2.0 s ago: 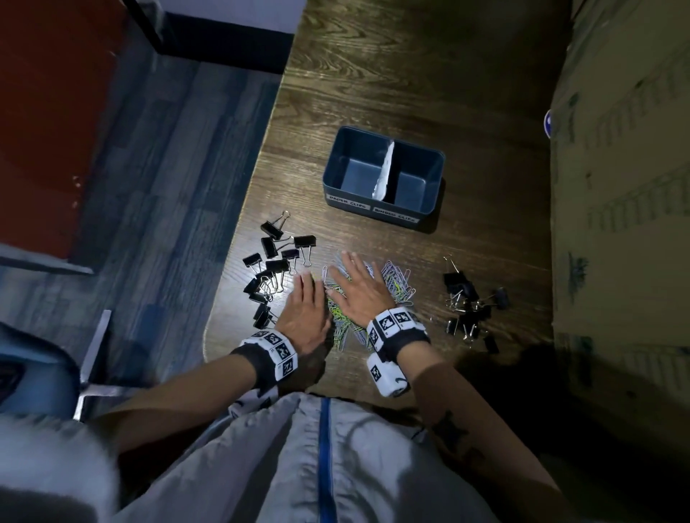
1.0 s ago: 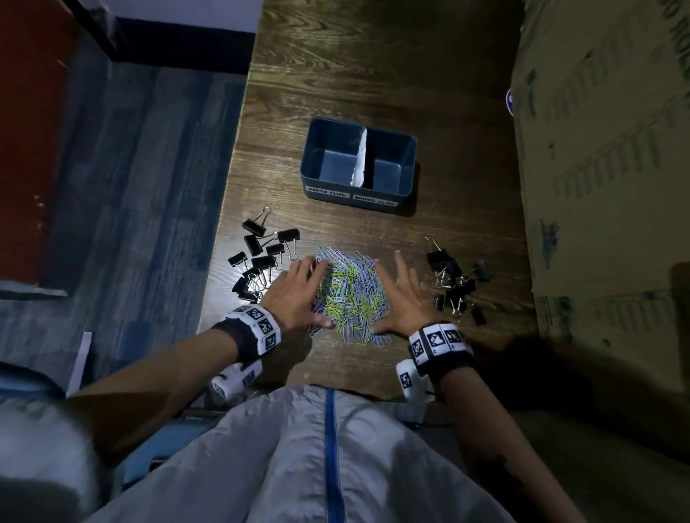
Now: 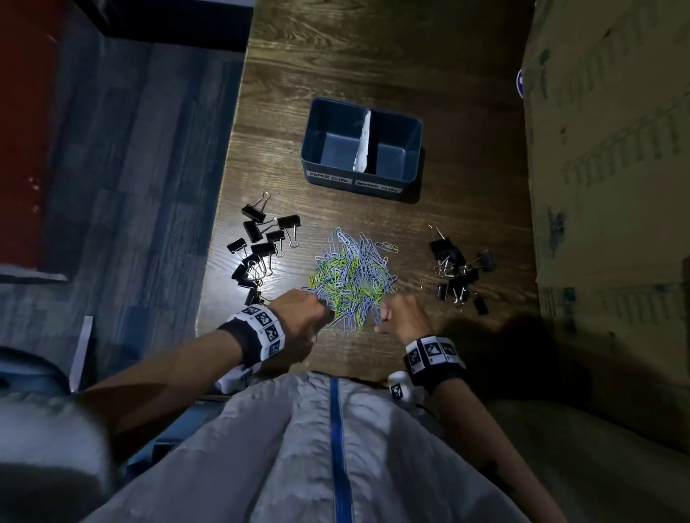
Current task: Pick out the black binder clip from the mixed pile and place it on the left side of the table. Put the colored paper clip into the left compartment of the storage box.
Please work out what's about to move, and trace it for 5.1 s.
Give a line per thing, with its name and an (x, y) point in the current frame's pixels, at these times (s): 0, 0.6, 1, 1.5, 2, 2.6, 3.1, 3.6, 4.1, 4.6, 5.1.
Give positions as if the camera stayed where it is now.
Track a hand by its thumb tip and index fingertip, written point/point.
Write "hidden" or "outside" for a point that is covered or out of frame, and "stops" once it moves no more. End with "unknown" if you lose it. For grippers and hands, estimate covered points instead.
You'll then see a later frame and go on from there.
pile of colored paper clips: (351, 279) (354, 281) (357, 281) (353, 285) (356, 282) (354, 281) (356, 278) (368, 283) (350, 288) stops
small bunch of paper clips: hidden hidden hidden hidden hidden (382, 237) (349, 110) hidden hidden hidden hidden
small bunch of paper clips: hidden hidden hidden hidden hidden hidden hidden hidden hidden (329, 255) (339, 122)
left hand: (313, 326)/(309, 327) (337, 335)/(339, 259) (342, 314)/(357, 246) (336, 284)/(360, 240) (333, 262)/(346, 258) (328, 145)/(335, 142) (337, 229)/(337, 216) (352, 285)/(363, 239) (323, 276)/(341, 260) (319, 250)/(332, 254) (332, 102)/(339, 99)
right hand: (378, 332)/(384, 321) (376, 318)/(374, 247) (377, 302)/(361, 256) (364, 286)/(362, 246) (377, 263)/(376, 253) (379, 241)/(377, 235) (351, 112)/(351, 107) (368, 242)/(365, 221) (379, 275)/(362, 252) (375, 262)/(370, 250) (379, 230)/(375, 219)

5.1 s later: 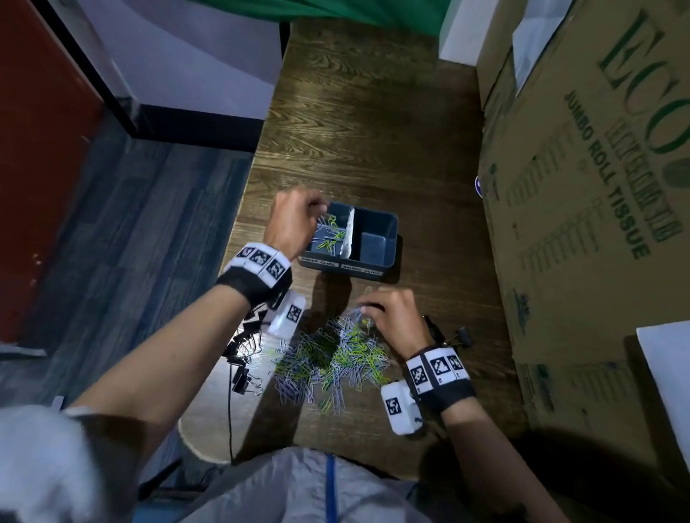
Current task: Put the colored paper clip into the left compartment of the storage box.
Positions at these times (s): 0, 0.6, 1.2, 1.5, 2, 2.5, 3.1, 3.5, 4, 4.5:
small bunch of paper clips: (356, 314) (325, 217) hidden hidden hidden hidden hidden hidden hidden hidden
left hand: (320, 207)/(327, 204) (308, 326)/(312, 315) (317, 371)/(335, 331) (311, 357)/(331, 338) (323, 326)/(330, 329) (335, 227)/(339, 213) (288, 345)/(294, 343) (287, 382)/(311, 334) (310, 347)/(316, 345) (319, 294)/(325, 291)
right hand: (361, 310)/(357, 300) (329, 216)/(325, 206) (354, 370)/(351, 321) (353, 360)/(343, 330) (362, 342)/(356, 343) (357, 295)/(354, 293) (330, 261)/(332, 253) (343, 368)/(334, 319) (361, 348)/(345, 333) (357, 337)/(354, 337)

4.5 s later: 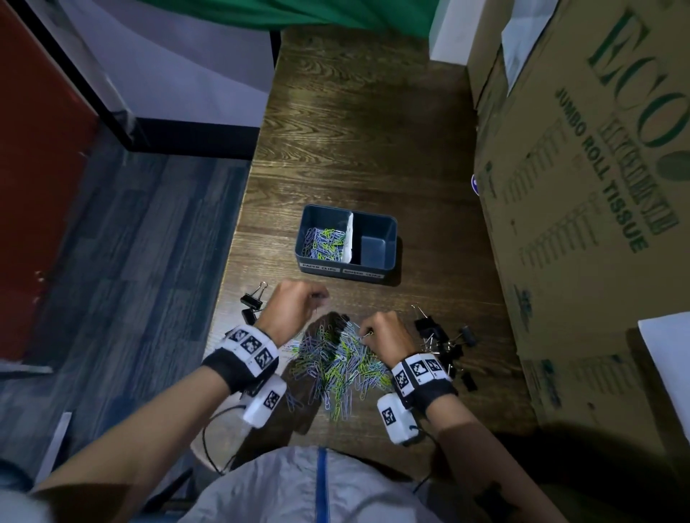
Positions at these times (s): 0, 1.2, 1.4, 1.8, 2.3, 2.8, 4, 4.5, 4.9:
left hand: (322, 301)/(327, 297) (341, 356)/(337, 314) (335, 378)/(339, 328) (311, 370)/(332, 340) (311, 348)/(321, 345) (313, 281)/(319, 283) (265, 367)/(275, 353) (296, 375)/(308, 349) (292, 390)/(290, 389)
right hand: (361, 341)/(358, 341) (346, 301)/(343, 289) (349, 367)/(346, 315) (355, 363)/(339, 336) (364, 349)/(347, 344) (359, 337)/(352, 334) (371, 371)/(364, 342) (378, 372)/(363, 343) (356, 399)/(363, 392)

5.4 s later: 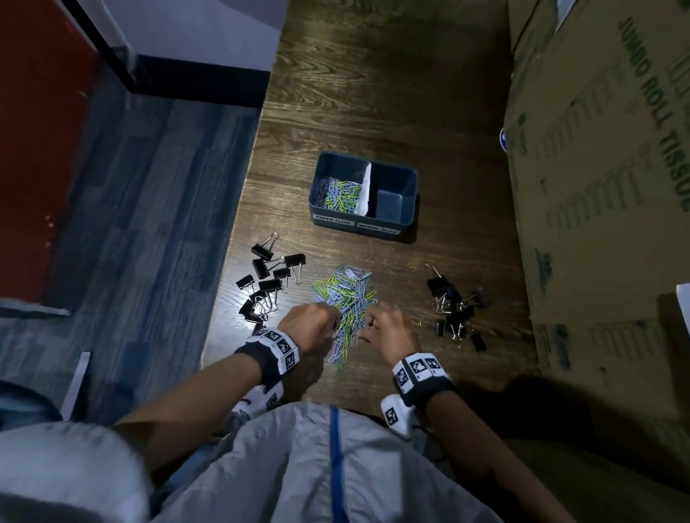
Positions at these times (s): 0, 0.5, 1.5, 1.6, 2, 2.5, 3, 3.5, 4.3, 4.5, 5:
pile of colored paper clips: (346, 305) (350, 305) (351, 305) (347, 305) (358, 305) (358, 305) (362, 310) (357, 316) (357, 313) stops
small bunch of paper clips: hidden hidden (337, 274) (342, 266) (351, 185) hidden hidden hidden hidden hidden hidden
small bunch of paper clips: hidden hidden hidden hidden (378, 267) (350, 171) hidden hidden hidden hidden hidden
left hand: (334, 332)/(329, 328) (345, 335)/(341, 281) (333, 286)/(335, 283) (338, 272)/(338, 270) (353, 190)/(349, 171) (337, 294)/(337, 265) (357, 323)/(360, 283) (342, 341)/(331, 291) (343, 291)/(347, 294) (346, 246)/(350, 249) (330, 233)/(336, 224)
right hand: (358, 332)/(368, 326) (349, 333)/(364, 289) (374, 305)/(367, 293) (373, 304)/(370, 297) (380, 272)/(377, 272) (353, 175)/(349, 162) (365, 322)/(360, 278) (371, 343)/(387, 293) (387, 307)/(378, 308) (380, 301)/(380, 303) (369, 211)/(369, 215)

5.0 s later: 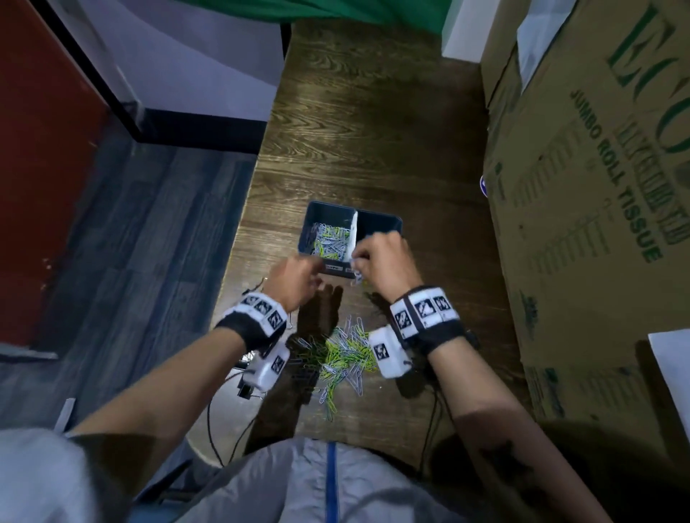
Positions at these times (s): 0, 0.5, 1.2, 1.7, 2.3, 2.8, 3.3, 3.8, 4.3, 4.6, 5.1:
left hand: (318, 280)/(323, 271) (319, 370)/(310, 334) (324, 363)/(337, 337) (321, 344)/(329, 340) (329, 244)/(330, 219) (293, 380)/(301, 341) (323, 381)/(331, 356) (318, 406)/(308, 362) (329, 410)/(327, 383) (324, 398)/(320, 347) (324, 381)/(333, 326)
right hand: (353, 261)/(354, 264) (352, 286)/(351, 277) (357, 369)/(349, 335) (363, 354)/(359, 347) (361, 294)/(359, 287) (340, 256)/(341, 242) (349, 373)/(353, 337) (347, 402)/(363, 356) (344, 392)/(358, 352) (355, 396)/(360, 328) (351, 392)/(343, 326)

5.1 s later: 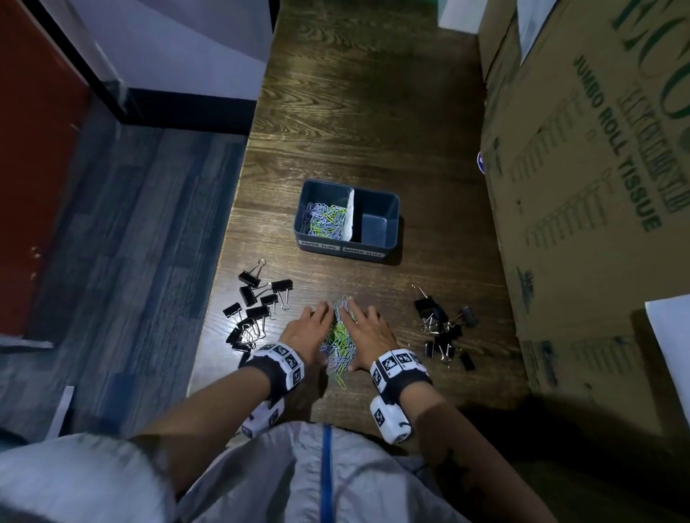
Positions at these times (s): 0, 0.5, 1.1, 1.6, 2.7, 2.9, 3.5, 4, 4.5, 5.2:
small bunch of paper clips: hidden hidden hidden hidden hidden hidden (357, 324) (346, 211) hidden hidden
left hand: (324, 359)/(332, 305) (315, 342)/(327, 333) (327, 217)/(333, 207) (299, 300)/(305, 296) (316, 346)/(322, 337) (312, 334)/(315, 337) (321, 227)/(327, 227) (306, 297)/(315, 294) (300, 362)/(301, 329) (319, 374)/(331, 310)
right hand: (351, 369)/(342, 305) (359, 345)/(349, 335) (364, 311)/(362, 308) (331, 211)/(332, 199) (365, 346)/(348, 333) (363, 345)/(352, 333) (365, 323)/(360, 321) (348, 216)/(343, 217) (380, 334)/(375, 330) (350, 371)/(353, 312)

